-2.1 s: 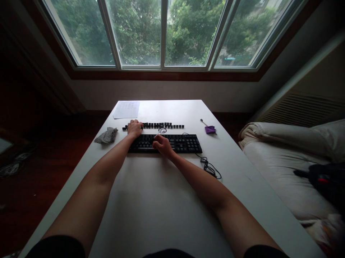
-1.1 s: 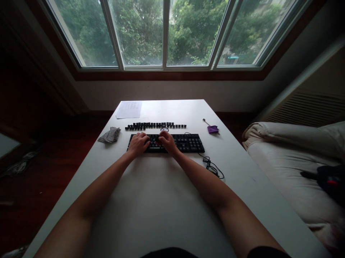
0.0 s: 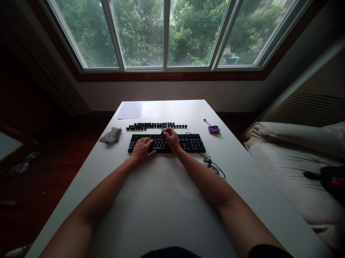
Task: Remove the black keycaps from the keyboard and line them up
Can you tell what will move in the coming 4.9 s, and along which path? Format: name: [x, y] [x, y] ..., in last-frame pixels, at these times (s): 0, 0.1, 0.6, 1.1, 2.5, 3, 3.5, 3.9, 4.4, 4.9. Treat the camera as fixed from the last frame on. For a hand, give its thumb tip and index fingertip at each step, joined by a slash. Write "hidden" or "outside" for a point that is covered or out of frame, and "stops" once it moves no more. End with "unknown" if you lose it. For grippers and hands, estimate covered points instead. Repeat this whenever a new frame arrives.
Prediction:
right hand: [164, 132]/[164, 133] [164, 132]/[164, 132] [162, 134]/[160, 132] [160, 133]/[158, 132] [161, 133]/[160, 132] [159, 139]/[158, 138] [163, 137]/[163, 137] [164, 136]/[164, 134] [159, 140]/[160, 139] [159, 142]/[160, 139]

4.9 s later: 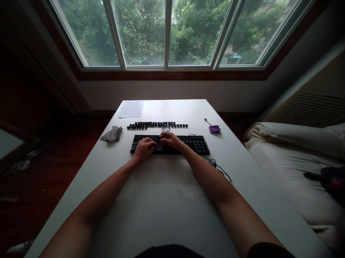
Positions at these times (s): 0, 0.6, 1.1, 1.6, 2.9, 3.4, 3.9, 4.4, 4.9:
left hand: [154, 147]/[157, 145] [152, 148]/[155, 145] [150, 149]/[151, 145] [150, 147]/[151, 144] [147, 146]/[148, 144] [146, 145]/[150, 143] [148, 147]/[150, 143] stops

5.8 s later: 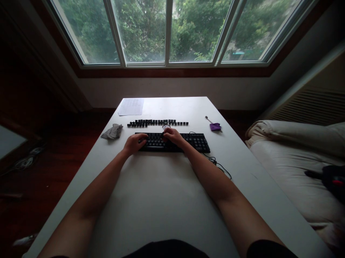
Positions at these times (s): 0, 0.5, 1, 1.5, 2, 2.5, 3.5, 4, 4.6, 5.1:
black keycap: [146, 139] [147, 127] [148, 125] [148, 125] [146, 124] [146, 124] hidden hidden hidden hidden
left hand: [146, 141]/[147, 137] [147, 129]/[148, 128] [149, 128]/[150, 125] [149, 126]/[150, 125] [146, 126]/[148, 124] [145, 126]/[147, 124] [149, 126]/[150, 125] [154, 138]/[155, 137] unknown

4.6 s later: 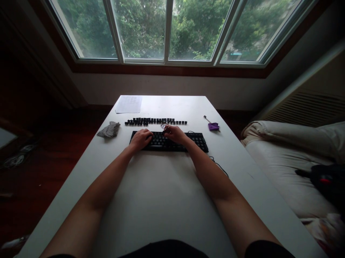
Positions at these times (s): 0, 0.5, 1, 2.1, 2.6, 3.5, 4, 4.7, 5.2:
black keycap puller: [164, 132] [166, 129] [160, 133] [167, 133] [167, 130] [168, 130] [169, 130] [169, 130] [169, 126]
black keycap: hidden hidden [156, 137] [157, 139] [157, 139] [153, 134] [150, 123] [150, 123] hidden
right hand: [165, 135]/[164, 133] [167, 132]/[168, 129] [161, 135]/[163, 133] [166, 134]/[167, 132] [168, 131]/[170, 130] [169, 131]/[170, 130] [169, 131]/[170, 129] [168, 131]/[171, 129] [169, 126]/[169, 125]

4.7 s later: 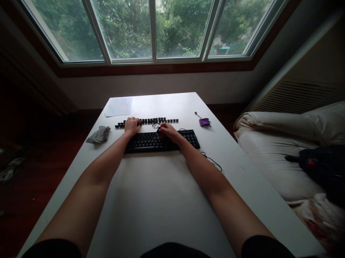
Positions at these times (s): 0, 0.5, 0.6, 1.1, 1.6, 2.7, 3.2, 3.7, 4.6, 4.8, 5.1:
black keycap: hidden hidden hidden hidden hidden [152, 136] [152, 139] [153, 140] [148, 139] [146, 137] [144, 128]
left hand: [140, 126]/[141, 124] [148, 134]/[149, 134] [149, 136]/[150, 136] [149, 138]/[151, 136] [149, 138]/[150, 136] [151, 140]/[153, 136] [152, 143]/[154, 139] [153, 143]/[155, 140] [148, 141]/[150, 139] [146, 138]/[148, 137] [144, 130]/[145, 128]
right hand: [158, 130]/[160, 129] [158, 126]/[159, 125] [157, 127]/[157, 126] [154, 133]/[153, 132] [155, 136]/[155, 135] [157, 131]/[159, 129] [156, 134]/[157, 134] [157, 133]/[159, 133] [164, 130]/[165, 130] stops

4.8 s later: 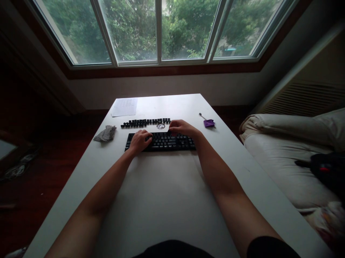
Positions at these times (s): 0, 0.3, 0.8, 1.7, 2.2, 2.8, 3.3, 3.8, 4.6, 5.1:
black keycap puller: [169, 131] [169, 131] [169, 130] [167, 131] [166, 128] [166, 127] [164, 129] [161, 131] [162, 132] [168, 132]
black keycap: [150, 137] [149, 128] [148, 124] [148, 125] hidden hidden hidden hidden hidden hidden
left hand: [151, 138]/[153, 137] [149, 130]/[150, 128] [149, 126]/[149, 125] [148, 125]/[148, 124] [149, 125]/[149, 125] [156, 133]/[157, 133] [159, 138]/[160, 137] stops
right hand: [169, 130]/[170, 130] [169, 130]/[170, 129] [169, 130]/[170, 129] [167, 131]/[168, 131] [167, 127]/[169, 125] [166, 123]/[166, 123] [164, 124]/[163, 126] [159, 126]/[158, 127] [162, 131]/[161, 132] [171, 129]/[171, 129]

